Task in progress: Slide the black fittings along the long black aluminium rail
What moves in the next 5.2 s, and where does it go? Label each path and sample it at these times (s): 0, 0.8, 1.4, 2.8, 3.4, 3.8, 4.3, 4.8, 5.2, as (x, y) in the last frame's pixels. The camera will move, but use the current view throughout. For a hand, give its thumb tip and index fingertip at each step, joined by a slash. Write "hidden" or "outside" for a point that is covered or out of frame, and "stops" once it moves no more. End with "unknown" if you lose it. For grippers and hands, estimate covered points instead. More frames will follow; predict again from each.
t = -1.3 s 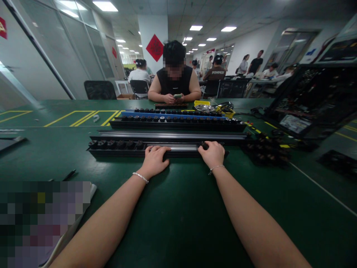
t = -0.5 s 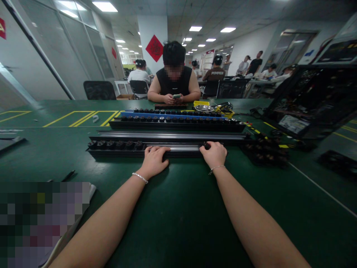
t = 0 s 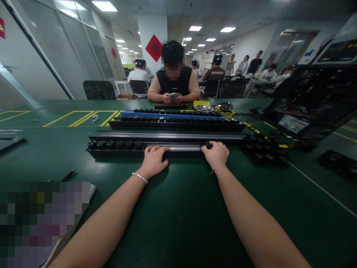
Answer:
black plastic fitting: (209, 145) (212, 145) (215, 145) (223, 145) (230, 146) (234, 146) (257, 153) hidden hidden
left hand: (167, 160)/(170, 151) (167, 160)/(170, 150) (166, 160)/(170, 150) (166, 160)/(170, 150) (166, 160)/(170, 151) (166, 160)/(170, 151) (163, 155)/(165, 145) (144, 146)/(136, 140) (142, 146)/(135, 143)
right hand: (205, 146)/(207, 145) (208, 146)/(210, 145) (211, 146)/(213, 144) (218, 146)/(221, 144) (224, 146)/(228, 144) (229, 147)/(233, 144) (249, 155)/(252, 156) (263, 167)/(270, 165) (210, 155)/(210, 147)

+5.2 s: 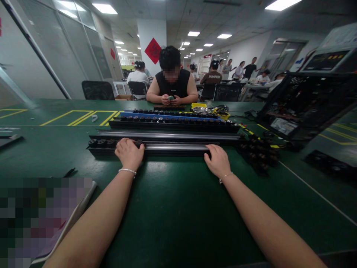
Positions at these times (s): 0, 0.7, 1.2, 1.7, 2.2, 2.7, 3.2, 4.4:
black plastic fitting: (138, 144) (143, 144) (148, 144) (149, 144) (151, 143) (153, 143) (156, 144) (160, 144)
left hand: (142, 145)/(135, 142) (147, 145)/(143, 144) (151, 145)/(145, 145) (152, 146)/(146, 145) (153, 146)/(149, 146) (155, 146)/(150, 147) (155, 147)/(152, 147) (156, 148)/(156, 147)
right hand: (207, 154)/(207, 147) (201, 153)/(201, 151) (201, 153)/(201, 151) (201, 154)/(201, 151) (202, 154)/(201, 151) (203, 154)/(202, 148) (211, 155)/(207, 148) (206, 149)/(203, 151)

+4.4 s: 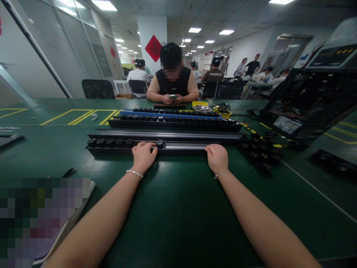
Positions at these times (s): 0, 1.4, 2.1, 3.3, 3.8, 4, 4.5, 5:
black plastic fitting: (160, 144) (164, 143) (166, 143) (168, 144) (169, 144) (170, 143) (172, 144) (174, 144)
left hand: (156, 147)/(156, 146) (159, 149)/(160, 146) (160, 150)/(161, 146) (160, 155)/(161, 144) stops
right hand: (207, 149)/(204, 150) (167, 149)/(169, 142) (164, 145)/(167, 141) (166, 145)/(169, 143) (167, 145)/(170, 143) (168, 145)/(170, 143) (170, 144)/(172, 143) (172, 144)/(174, 143)

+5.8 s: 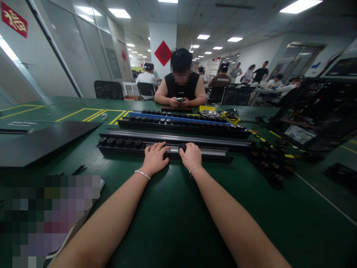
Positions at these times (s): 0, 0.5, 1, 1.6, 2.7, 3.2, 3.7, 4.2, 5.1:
black plastic fitting: (184, 147) (185, 148) (187, 148) (191, 148) (193, 149) (195, 149) (197, 149) (198, 149) (202, 149)
right hand: (182, 148)/(184, 147) (183, 148)/(185, 147) (185, 149)/(187, 146) (189, 149)/(190, 147) (190, 149)/(192, 147) (193, 149)/(195, 147) (195, 149)/(197, 148) (196, 150)/(198, 148) (200, 149)/(201, 147)

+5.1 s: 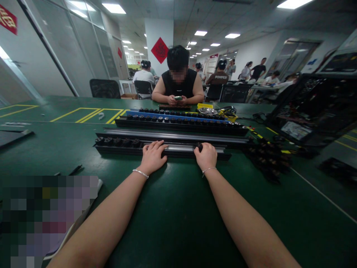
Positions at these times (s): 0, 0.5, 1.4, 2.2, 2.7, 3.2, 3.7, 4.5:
black plastic fitting: (200, 147) (203, 148) (206, 148) (212, 148) (213, 149) (217, 151) (222, 156) (223, 156)
right hand: (198, 147)/(199, 145) (200, 148)/(202, 146) (204, 148)/(205, 146) (209, 148)/(211, 146) (209, 149)/(210, 149) (213, 151)/(215, 150) (217, 156)/(219, 154) (218, 157)/(220, 156)

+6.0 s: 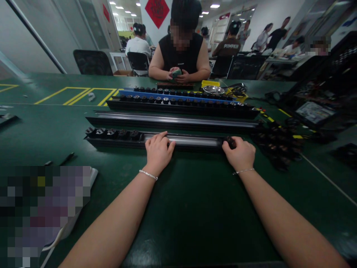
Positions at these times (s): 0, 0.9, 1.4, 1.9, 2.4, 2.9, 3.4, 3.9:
black plastic fitting: (230, 143) (232, 142) (237, 143) (238, 142) (240, 141) (242, 142) (244, 141) (247, 141)
right hand: (225, 142)/(229, 141) (226, 142)/(230, 141) (231, 142)/(234, 142) (232, 143)/(235, 140) (234, 143)/(237, 140) (236, 143)/(239, 140) (237, 143)/(241, 140) (240, 143)/(243, 141)

